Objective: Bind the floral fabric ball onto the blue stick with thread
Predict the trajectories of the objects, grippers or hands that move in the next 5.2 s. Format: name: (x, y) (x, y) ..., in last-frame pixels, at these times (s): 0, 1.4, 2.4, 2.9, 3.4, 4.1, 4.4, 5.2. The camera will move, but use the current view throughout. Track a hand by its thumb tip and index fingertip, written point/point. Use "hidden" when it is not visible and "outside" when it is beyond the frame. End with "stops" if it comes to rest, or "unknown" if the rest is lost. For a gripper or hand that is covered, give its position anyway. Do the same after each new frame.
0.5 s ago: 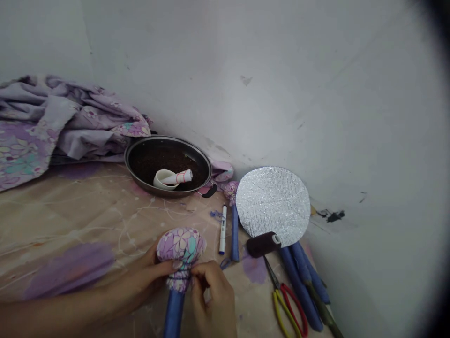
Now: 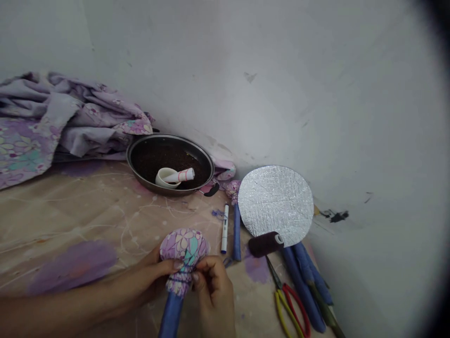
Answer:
left hand: (189, 269)/(188, 256) (187, 273)/(189, 239) (184, 272)/(186, 239) (187, 268)/(188, 236) (189, 275)/(196, 246) (186, 274)/(194, 243) (187, 274)/(193, 240) (178, 273)/(191, 235)

